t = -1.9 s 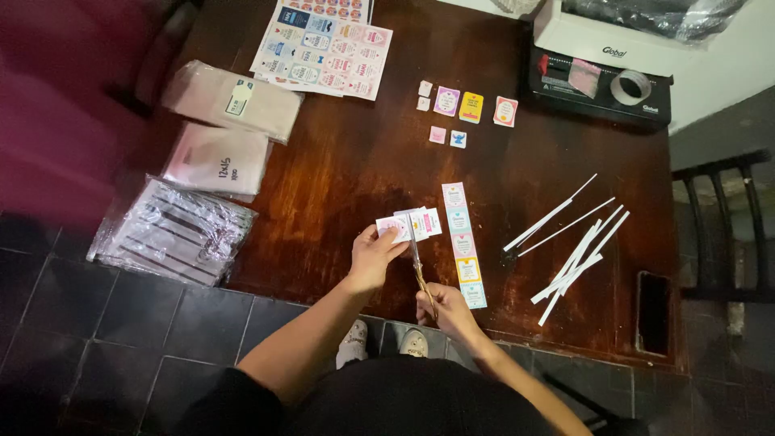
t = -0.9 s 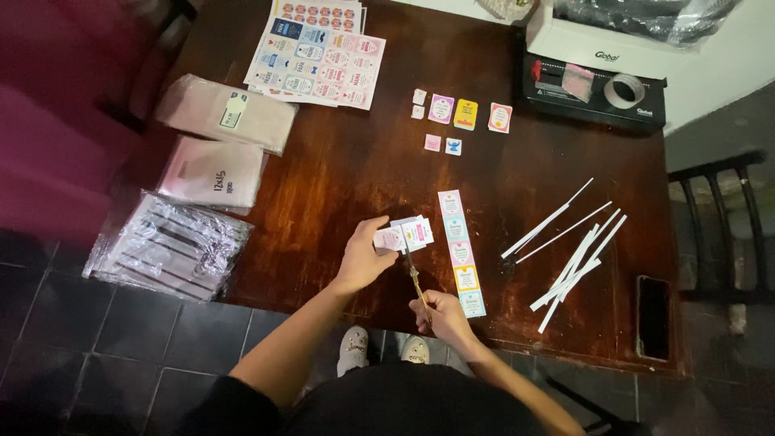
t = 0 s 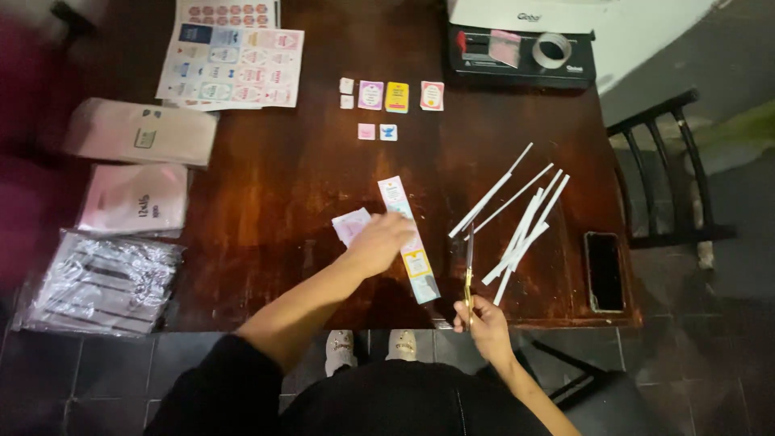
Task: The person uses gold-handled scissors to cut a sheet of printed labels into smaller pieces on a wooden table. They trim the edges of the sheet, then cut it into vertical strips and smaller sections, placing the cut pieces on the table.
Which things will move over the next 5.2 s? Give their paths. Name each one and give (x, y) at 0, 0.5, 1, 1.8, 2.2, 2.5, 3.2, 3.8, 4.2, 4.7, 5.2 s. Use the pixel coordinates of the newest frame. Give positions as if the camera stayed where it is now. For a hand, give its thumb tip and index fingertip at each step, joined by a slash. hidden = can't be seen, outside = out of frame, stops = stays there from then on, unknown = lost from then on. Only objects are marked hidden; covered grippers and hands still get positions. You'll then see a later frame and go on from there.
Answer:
gold-handled scissors: (469, 279) (487, 264) (458, 201) (366, 261) (363, 262) (359, 263) (364, 260) (361, 261) (362, 263) (364, 264) (363, 274)
long strip of pastel labels: (408, 240) (404, 236) (358, 219) (273, 236) (289, 235) (287, 238) (291, 236) (291, 240) (284, 243) (291, 253) (308, 245)
left hand: (396, 247)/(412, 236) (419, 238)/(421, 238) (371, 231)/(365, 222) (313, 231)/(322, 222) (330, 233)/(338, 226) (328, 234)/(335, 226) (332, 233)/(342, 225) (331, 239)/(342, 232) (313, 241)/(322, 235) (313, 250)/(320, 249) (329, 243)/(336, 238)
right hand: (458, 305)/(458, 313) (468, 289)/(479, 294) (424, 236)/(432, 230) (364, 301)/(367, 300) (364, 294)/(367, 300) (363, 294)/(363, 300) (365, 290)/(369, 299) (362, 294)/(367, 304) (364, 291)/(369, 303) (364, 290)/(372, 302) (372, 294)/(373, 307)

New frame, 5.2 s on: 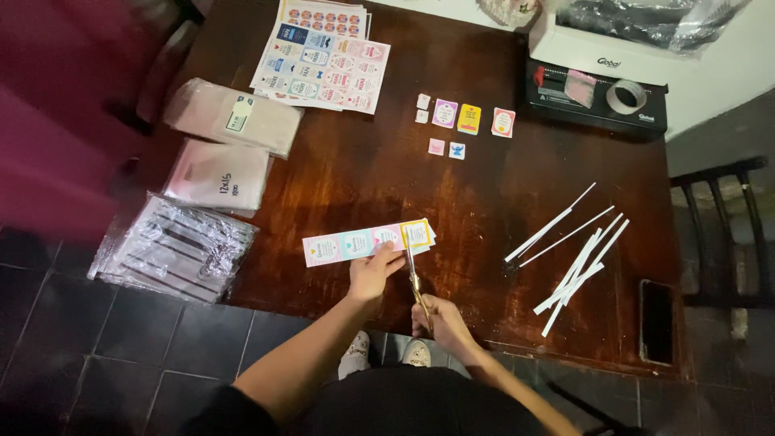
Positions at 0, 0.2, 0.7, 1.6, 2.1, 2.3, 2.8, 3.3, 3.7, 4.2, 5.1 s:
long strip of pastel labels: (368, 242) (372, 244) (376, 246) (374, 246) (366, 249) (366, 249) (372, 242) (392, 244) (392, 245) (391, 246) (379, 246)
left hand: (389, 243)/(394, 239) (393, 245)/(397, 241) (396, 248)/(402, 245) (394, 248)/(399, 243) (369, 256)/(373, 254) (368, 257)/(371, 255) (375, 248)/(378, 242) (395, 252)/(399, 246) (395, 252)/(399, 246) (393, 253)/(396, 248) (364, 249)/(368, 248)
right hand: (421, 299)/(420, 313) (416, 305)/(418, 316) (415, 308)/(416, 315) (413, 310)/(412, 315) (415, 301)/(418, 315) (415, 304)/(418, 313) (421, 320)/(417, 323) (419, 313)/(418, 317) (417, 310)/(418, 316) (416, 313)/(412, 315) (418, 305)/(416, 310)

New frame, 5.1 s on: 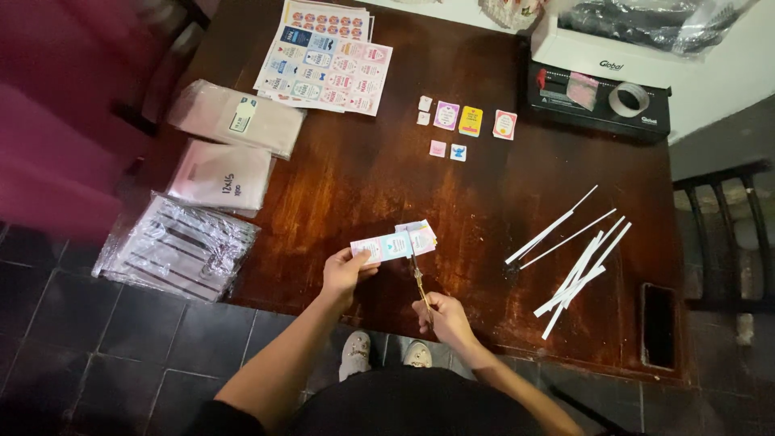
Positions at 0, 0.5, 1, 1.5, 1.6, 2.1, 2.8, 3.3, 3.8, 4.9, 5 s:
gold-handled scissors: (418, 276) (413, 287) (415, 283) (415, 284) (415, 284) (414, 283) (415, 282) (415, 278) (482, 279) hidden hidden
long strip of pastel labels: (381, 248) (400, 242) (405, 244) (405, 245) (406, 246) (405, 246) (403, 245) (391, 247) (411, 238) hidden hidden
stack of cut labels: (419, 236) (419, 236) (419, 236) (419, 236) (419, 236) (419, 236) (419, 236) (419, 236) (419, 236) (402, 214) (407, 201)
left hand: (366, 251)/(370, 250) (385, 245)/(391, 239) (390, 248)/(397, 244) (389, 250)/(395, 244) (390, 250)/(395, 244) (388, 249)/(394, 244) (388, 248)/(394, 243) (390, 245)/(393, 241) (413, 237)/(407, 239) (361, 290)/(349, 286) (364, 286)/(352, 281)
right hand: (420, 307)/(418, 312) (415, 318)/(417, 323) (417, 312)/(418, 322) (417, 313)/(419, 324) (417, 313)/(419, 324) (417, 312)/(418, 323) (416, 314)/(418, 321) (412, 304)/(417, 316) (474, 315)/(483, 316) (416, 244)/(409, 218) (419, 228)/(416, 213)

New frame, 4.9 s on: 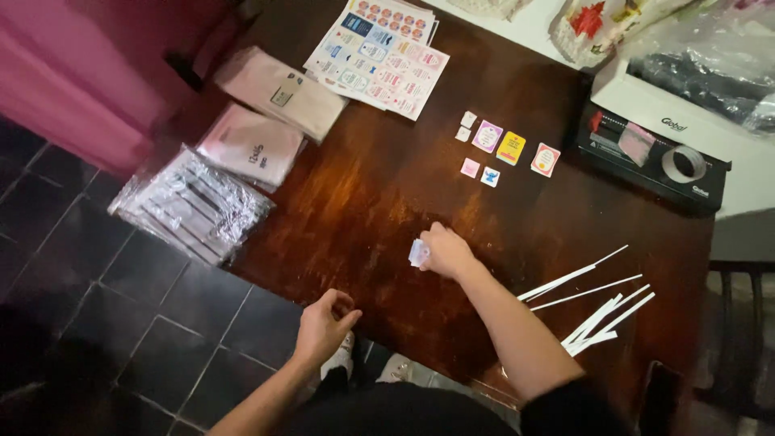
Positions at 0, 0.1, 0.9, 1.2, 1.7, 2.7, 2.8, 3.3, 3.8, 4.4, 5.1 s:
stack of cut labels: (419, 253) (428, 244) (434, 285) (434, 289) (436, 283) (495, 250) (498, 249) (463, 261) (435, 271) (444, 268) (449, 267)
left hand: (359, 312)/(348, 304) (362, 308)/(352, 299) (440, 265)/(456, 265) (448, 268)/(464, 265) (448, 255)/(470, 260) (452, 251)/(447, 246) (456, 259)/(449, 251) (471, 273)/(464, 268) (441, 268)/(454, 257) (438, 230)/(466, 240) (446, 223)/(470, 238)
right hand: (426, 276)/(425, 246) (433, 260)/(434, 245) (432, 319)/(461, 249) (428, 317)/(452, 250) (434, 302)/(451, 241) (494, 264)/(503, 229) (495, 263)/(505, 229) (472, 276)/(479, 243) (483, 261)/(499, 232) (454, 261)/(461, 250) (454, 278)/(460, 239)

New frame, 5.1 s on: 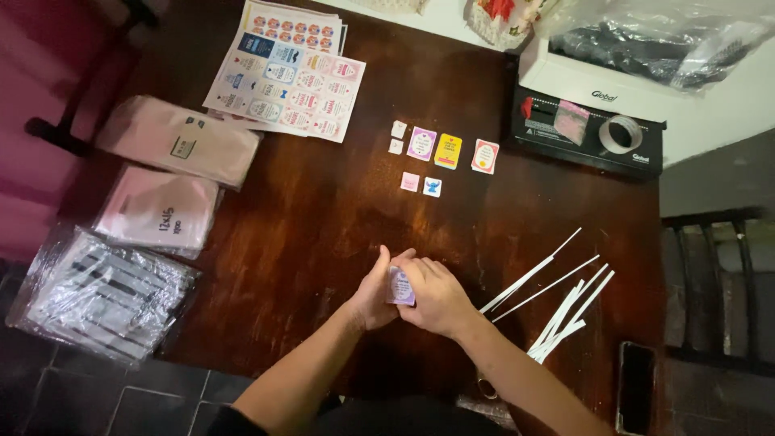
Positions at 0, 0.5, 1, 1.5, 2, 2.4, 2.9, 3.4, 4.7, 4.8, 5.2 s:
gold-handled scissors: (487, 388) (487, 388) (487, 388) (487, 388) (487, 388) (487, 388) (472, 367) (481, 366) outside outside outside
stack of cut labels: (401, 286) (466, 183) (465, 186) stops
sheet of blue and pink labels: (286, 86) (286, 86) (286, 86) (294, 80) (347, 21) (348, 188) (321, 242) (302, 264) (498, 266) (500, 271) (495, 273)
left hand: (382, 246)/(415, 252) (358, 280)/(364, 271) (315, 291)/(312, 278) (293, 300)/(279, 273) (296, 308)/(282, 279) (320, 303)/(323, 279) (359, 310)/(363, 305) (355, 337)/(355, 325) (533, 377)/(532, 364) (540, 382)/(537, 368) (540, 378)/(537, 366)
right hand: (400, 305)/(397, 263) (468, 197)/(468, 161) (456, 192)/(462, 157) (335, 119)/(349, 116) (375, 95)/(377, 97) (411, 266)/(411, 267) (461, 373)/(475, 359) (488, 398)/(497, 387) outside outside outside

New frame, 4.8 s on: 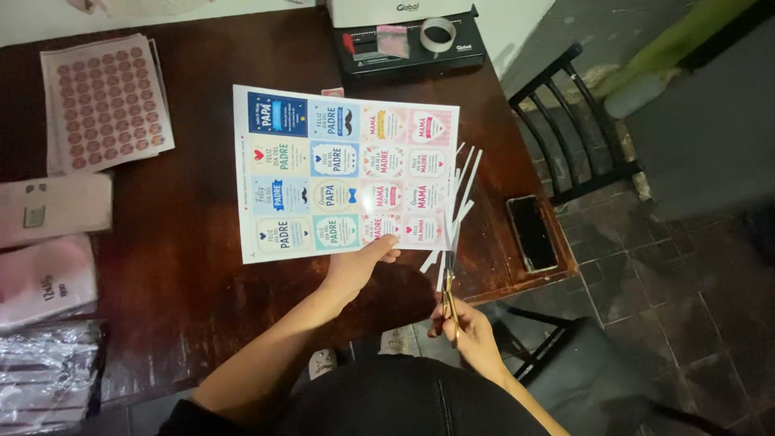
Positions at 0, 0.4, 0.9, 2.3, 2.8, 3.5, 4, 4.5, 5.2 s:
gold-handled scissors: (448, 280) (447, 271) (449, 271) (445, 279) (453, 280) (455, 279) (465, 272) (466, 267) (473, 260)
sheet of blue and pink labels: (348, 177) (349, 176) (356, 175) (351, 185) (370, 200) (369, 204) (380, 224) stops
left hand: (392, 240)/(390, 232) (394, 239)/(393, 232) (396, 241)/(394, 232) (394, 247)/(393, 241) (401, 265)/(400, 254) (401, 269)/(401, 259) (405, 287)/(406, 281) (404, 287)/(405, 279) (408, 295)/(408, 287)
right hand: (444, 322)/(437, 317) (447, 317)/(437, 315) (449, 316)/(438, 316) (439, 317)/(437, 323) (446, 307)/(440, 317) (445, 304)/(441, 314) (454, 291)/(441, 301) (452, 290)/(444, 301) (457, 277)/(445, 277)

